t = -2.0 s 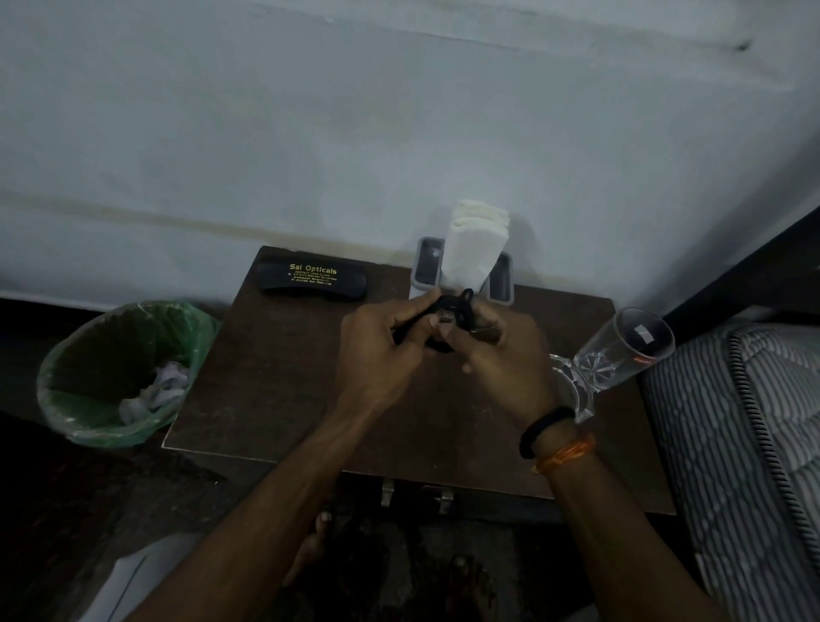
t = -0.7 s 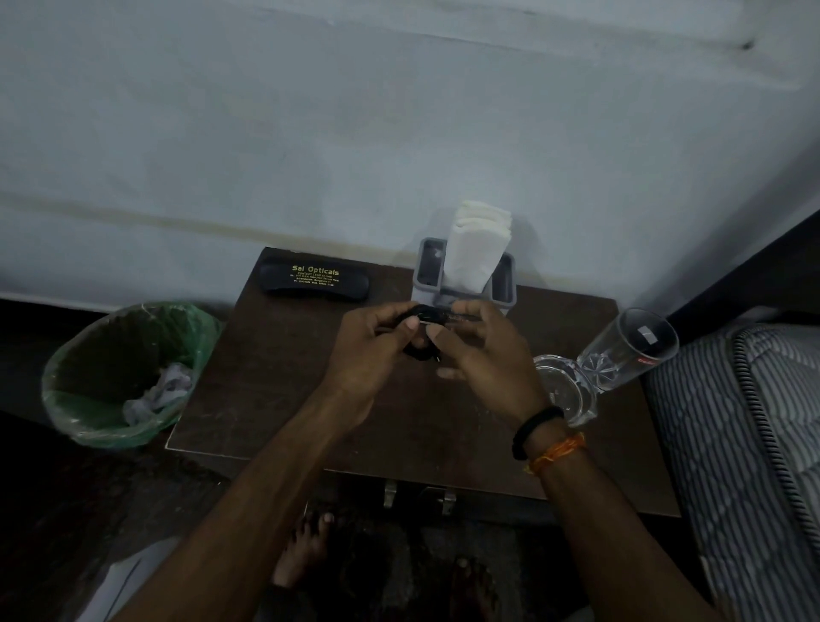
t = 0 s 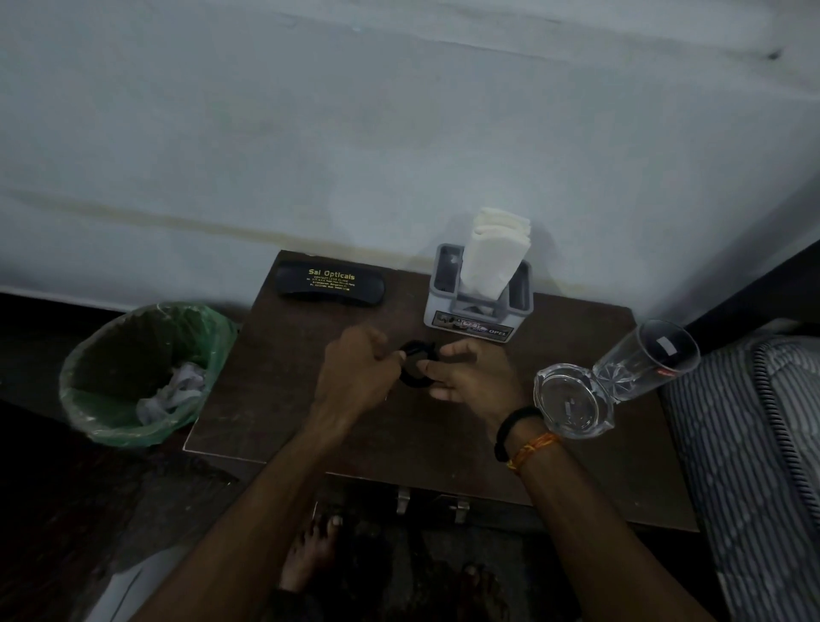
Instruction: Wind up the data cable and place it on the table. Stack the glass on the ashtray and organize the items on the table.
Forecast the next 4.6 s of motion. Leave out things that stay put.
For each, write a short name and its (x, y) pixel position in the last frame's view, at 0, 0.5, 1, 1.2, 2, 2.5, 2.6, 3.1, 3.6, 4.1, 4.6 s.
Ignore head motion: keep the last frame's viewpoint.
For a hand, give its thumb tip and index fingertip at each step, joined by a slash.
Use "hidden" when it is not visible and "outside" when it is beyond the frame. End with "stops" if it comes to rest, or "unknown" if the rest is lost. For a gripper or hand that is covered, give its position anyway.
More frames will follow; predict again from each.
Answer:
coiled black data cable: (416, 363) (406, 343) (402, 343) (401, 344) stops
clear drinking glass: (644, 362) (644, 362) (644, 362) (645, 361) (645, 357) (684, 329) (662, 334) (608, 377) (603, 381) (598, 379) (606, 349)
clear glass ashtray: (573, 400) (573, 400) (573, 400) (573, 400) (573, 400) (573, 400) (573, 400) (573, 400) (573, 400) (575, 404) (585, 370)
left hand: (400, 346)/(385, 331) (393, 343)/(393, 327) (393, 340)/(391, 323) (432, 333)/(434, 326) (558, 428)/(538, 353) (559, 421)/(537, 358) (558, 422)/(536, 358) (551, 417)/(550, 370) (534, 421)/(528, 359) (533, 433)/(523, 371) (530, 427)/(519, 377)
right hand: (419, 365)/(439, 354) (406, 348)/(421, 343) (415, 340)/(428, 338) (466, 342)/(463, 349) (605, 352)/(706, 327) (647, 317)/(728, 302) (626, 327)/(701, 303) (579, 378)/(634, 342) (566, 401)/(640, 342) (540, 422)/(596, 393) (553, 387)/(606, 363)

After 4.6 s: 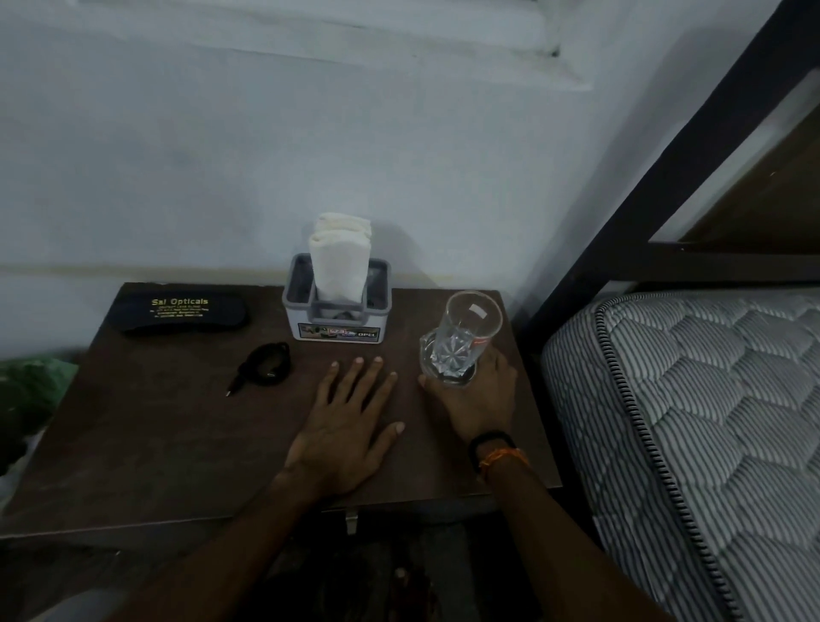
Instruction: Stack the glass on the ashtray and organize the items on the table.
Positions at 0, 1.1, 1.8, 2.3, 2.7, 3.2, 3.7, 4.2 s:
coiled black data cable: (265, 365) (265, 365) (265, 365) (265, 365) (265, 365) (265, 365) (263, 363) (278, 330)
clear drinking glass: (464, 333) (473, 290) stops
clear glass ashtray: (450, 357) (462, 316) stops
grey caddy with white napkins: (338, 294) (338, 294) (338, 294) (340, 293) (372, 296) stops
left hand: (401, 422)/(391, 374) (398, 417)/(391, 368) (310, 344)/(308, 338) (313, 339)/(295, 302) (347, 347)/(334, 306) (255, 349)/(251, 322) (187, 387)/(190, 356) (185, 389)/(189, 358)
right hand: (421, 378)/(470, 346) (457, 354)/(483, 340) (375, 352)/(395, 332) (348, 350)/(366, 315) (378, 350)/(396, 316) (324, 376)/(326, 362) (270, 394)/(266, 374) (291, 362)/(281, 340)

